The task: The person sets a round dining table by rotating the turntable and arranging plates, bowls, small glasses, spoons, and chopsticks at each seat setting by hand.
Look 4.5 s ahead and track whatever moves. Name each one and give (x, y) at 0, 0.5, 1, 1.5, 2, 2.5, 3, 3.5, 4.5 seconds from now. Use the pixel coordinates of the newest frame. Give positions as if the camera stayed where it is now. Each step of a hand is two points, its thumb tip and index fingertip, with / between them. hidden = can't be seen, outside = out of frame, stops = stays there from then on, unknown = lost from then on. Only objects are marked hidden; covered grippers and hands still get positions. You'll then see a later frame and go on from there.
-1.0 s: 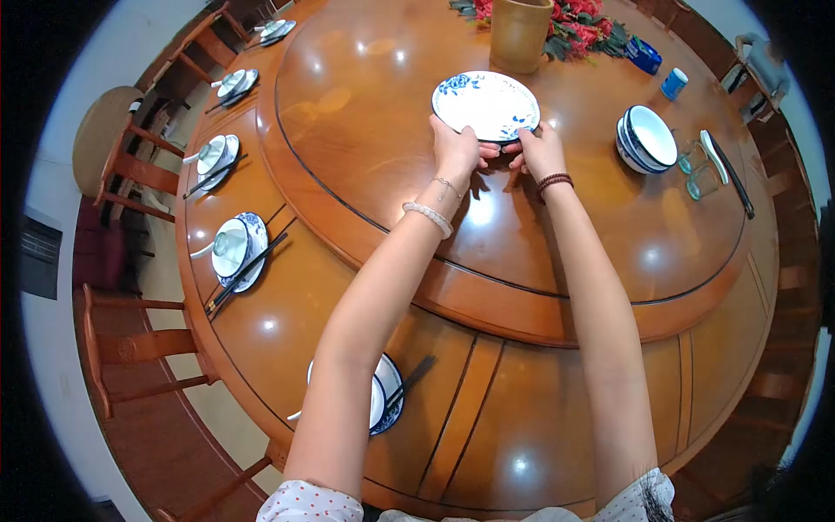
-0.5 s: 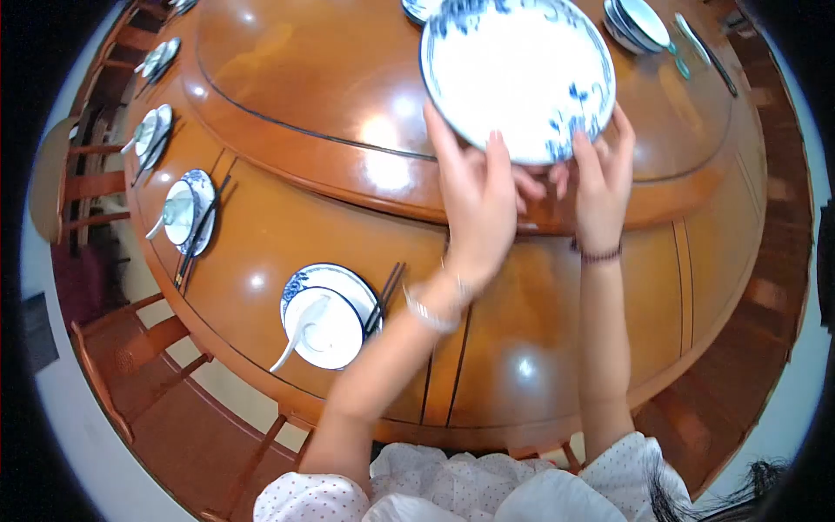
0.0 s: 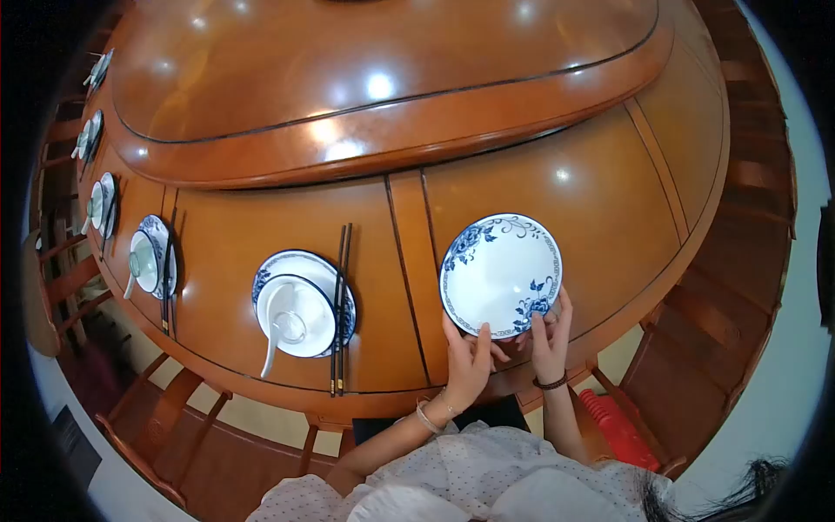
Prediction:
round wooden turntable: (385, 65) (385, 65) (393, 36) (390, 15) stops
white bowl with blue rim: outside outside outside outside outside outside outside (483, 99) (494, 260)
small greenish glass: outside outside outside outside outside outside outside outside (563, 316)
left hand: (486, 327)/(455, 301) (507, 314)/(457, 302) (504, 329)/(451, 323) (474, 316)/(470, 298) (493, 26)/(481, 15) outside outside (493, 99)/(458, 82) (505, 308)/(473, 280)
right hand: (535, 314)/(559, 284) (585, 254)/(588, 223) (558, 92)/(557, 56) (495, 105)/(503, 66) (497, 60)/(498, 65) (517, 1)/outside outside outside (538, 320)/(560, 275)

